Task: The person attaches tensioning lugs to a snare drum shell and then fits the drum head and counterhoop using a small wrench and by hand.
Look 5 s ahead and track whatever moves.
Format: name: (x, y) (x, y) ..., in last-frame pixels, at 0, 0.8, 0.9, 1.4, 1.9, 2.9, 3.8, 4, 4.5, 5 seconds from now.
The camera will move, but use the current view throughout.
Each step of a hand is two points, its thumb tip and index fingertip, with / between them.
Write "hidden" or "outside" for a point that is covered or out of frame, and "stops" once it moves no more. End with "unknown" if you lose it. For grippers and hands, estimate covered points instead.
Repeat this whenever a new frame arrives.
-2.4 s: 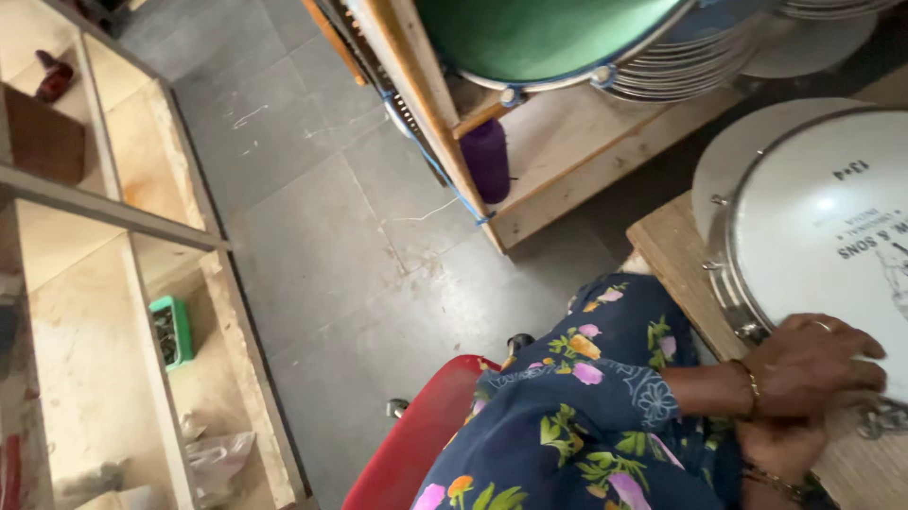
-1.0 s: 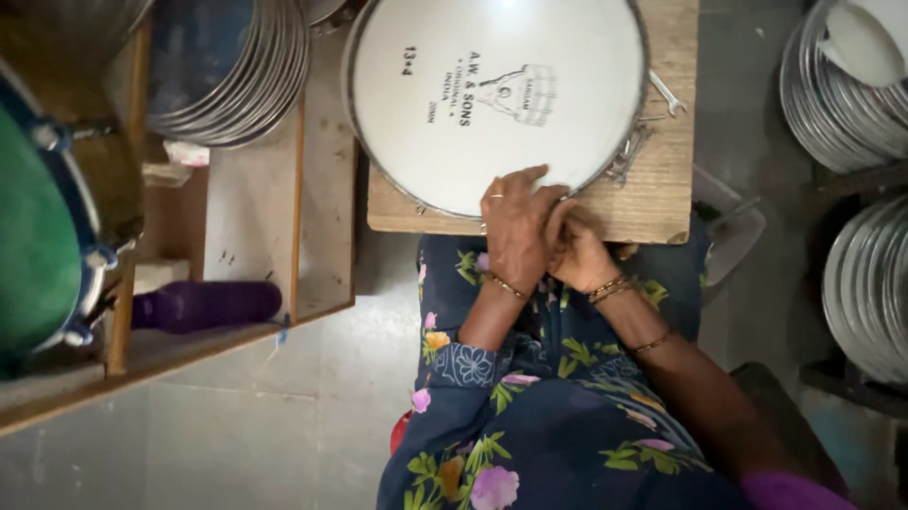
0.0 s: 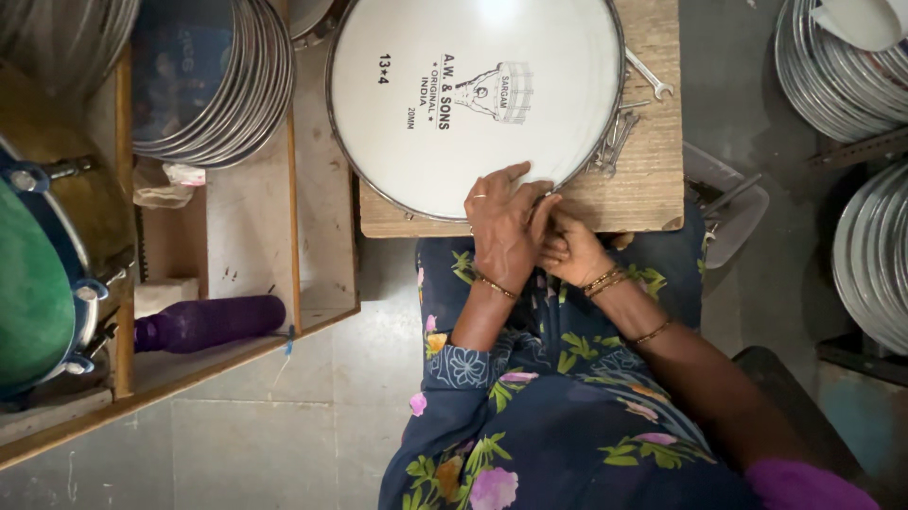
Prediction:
snare drum with white printed head: (475, 78) (478, 78) (477, 78) (474, 78) (474, 79) (477, 74) (472, 72) (462, 74) (445, 98) (422, 135)
left hand: (555, 200)/(545, 183) (553, 200)/(545, 184) (552, 200)/(544, 183) (551, 200)/(541, 183) (552, 199)/(542, 185) (552, 201)/(537, 192) (543, 201)/(531, 188) (504, 195)/(484, 170) (408, 148)/(369, 124) (390, 133)/(363, 113)
right hand: (553, 204)/(553, 228) (553, 205)/(553, 224) (560, 206)/(560, 224) (555, 210)/(553, 222) (553, 209)/(554, 226) (555, 206)/(551, 220) (548, 208)/(538, 216) (540, 208)/(539, 218) (565, 190)/(557, 192) (565, 188)/(537, 202)

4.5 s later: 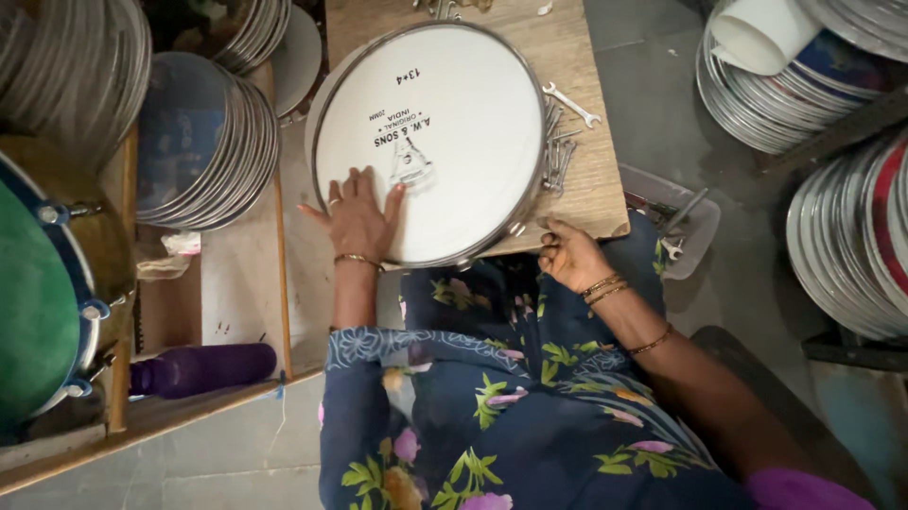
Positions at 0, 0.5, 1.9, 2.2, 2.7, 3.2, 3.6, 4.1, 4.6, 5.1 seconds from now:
snare drum with white printed head: (430, 144) (413, 178) (452, 194) (453, 198) (461, 198) (457, 201) (457, 199) (454, 159) (441, 155) (431, 150)
left hand: (398, 188)/(365, 170) (384, 177)/(361, 161) (352, 246)/(338, 236) (355, 259)/(333, 240) (368, 264)/(336, 252) (364, 274)/(334, 269) (379, 291)/(373, 290) (398, 252)/(411, 241) (391, 239)/(406, 229) (389, 238)/(395, 227)
right hand: (551, 221)/(544, 224) (547, 218)/(523, 233) (556, 196)/(573, 152) (569, 197)/(578, 157) (582, 193)/(593, 165) (570, 189)/(579, 159) (577, 200)/(563, 186) (566, 167)/(549, 161) (473, 283)/(462, 251) (476, 261)/(461, 257)

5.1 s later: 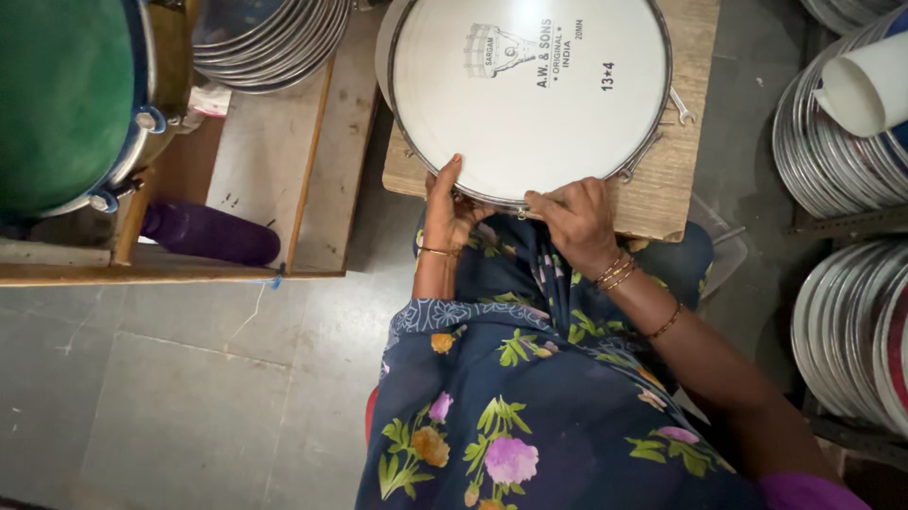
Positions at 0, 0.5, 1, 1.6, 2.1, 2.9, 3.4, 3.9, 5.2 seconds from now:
snare drum with white printed head: (529, 72) (535, 68) (535, 46) (549, 42) (552, 41) (543, 37) (540, 35) (546, 37) (554, 39)
metal tension bolt: hidden hidden hidden hidden (656, 148) (616, 166) (593, 167) hidden (599, 159)
left hand: (455, 158)/(455, 150) (461, 152)/(393, 157) (565, 191)/(561, 151) (563, 180)/(571, 149) (560, 182)/(572, 149) (562, 182)/(572, 150) (581, 181)/(592, 153) (610, 167)/(608, 148) (598, 166)/(596, 150)
right hand: (542, 205)/(528, 196) (546, 199)/(531, 188) (626, 146)/(634, 128) (663, 132)/(655, 116) (666, 126)/(666, 124) (618, 176)/(619, 167) (601, 175)/(624, 165) (629, 167)/(640, 161) (635, 154)/(641, 148)

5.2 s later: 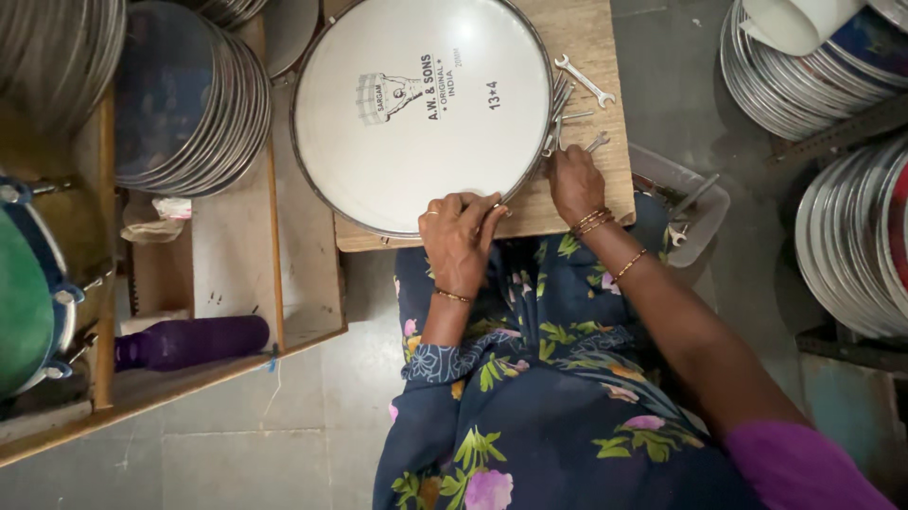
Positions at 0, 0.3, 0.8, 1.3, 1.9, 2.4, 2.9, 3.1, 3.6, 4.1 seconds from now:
snare drum with white printed head: (421, 109) (423, 106) (414, 114) (413, 117) (419, 113) (420, 115) (423, 115) (428, 116) (442, 118) (445, 117)
left hand: (502, 209)/(495, 195) (506, 205)/(497, 193) (512, 196)/(499, 188) (513, 195)/(499, 191) (523, 194)/(510, 187) (525, 197)/(512, 193) (526, 200)/(514, 193) (526, 203)/(517, 196) (534, 210)/(526, 206) (538, 219)/(528, 215)
right hand: (552, 169)/(557, 163) (541, 179)/(550, 170) (524, 206)/(516, 200) (520, 208)/(514, 205) (527, 200)/(513, 205) (544, 203)/(533, 202) (552, 202)/(544, 203) (552, 204)/(547, 204) (555, 207)/(531, 201) (544, 209)/(515, 202)

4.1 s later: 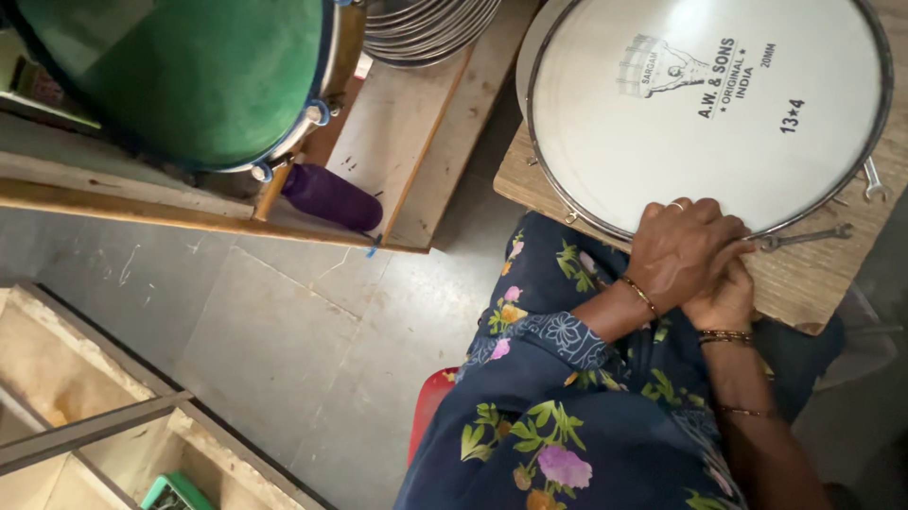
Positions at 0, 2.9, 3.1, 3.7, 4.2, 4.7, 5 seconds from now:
snare drum with white printed head: (707, 92) hidden (624, 128) (690, 47) (706, 31) stops
right hand: (732, 238)/(699, 215) (628, 236)/(606, 234) (621, 224)/(600, 223) (712, 197)/(691, 203) (720, 187)/(695, 201) (706, 211)/(687, 212) (711, 205)/(685, 210)

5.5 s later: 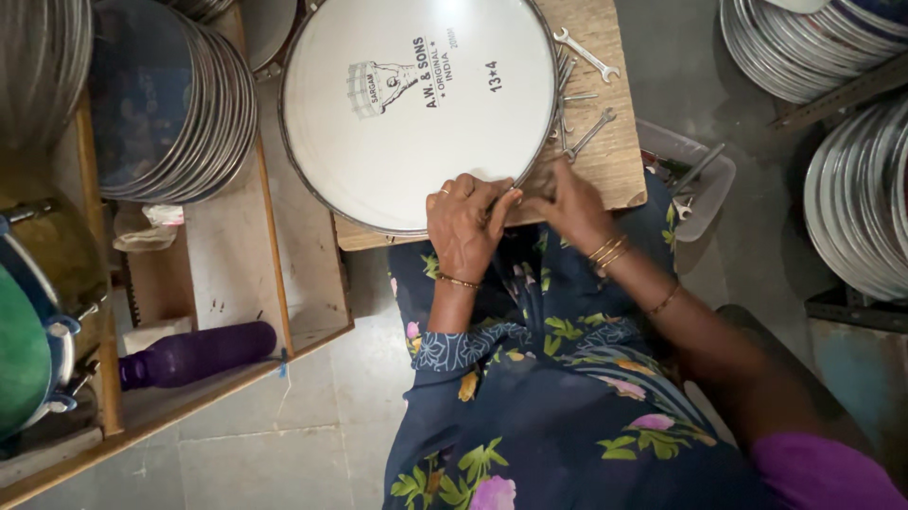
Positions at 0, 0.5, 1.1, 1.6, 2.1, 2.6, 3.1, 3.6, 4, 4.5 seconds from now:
snare drum with white printed head: (418, 95) (421, 96) (430, 94) (455, 113) (450, 123) (457, 103) (451, 100) (433, 96) stops
left hand: (517, 193)/(506, 183) (517, 194)/(504, 186) (523, 197)/(509, 185) (537, 213)/(525, 210) (543, 209)/(530, 199) (541, 200)/(528, 191) (538, 194)/(524, 187) (526, 188)/(512, 187) stops
right hand: (527, 197)/(549, 172) (523, 202)/(556, 171) (540, 196)/(573, 165) (557, 195)/(552, 200) (544, 192)/(538, 205) (544, 190)/(534, 199) (542, 188)/(538, 201) (533, 196)/(531, 206) (528, 195)/(527, 208) (533, 191)/(525, 202)

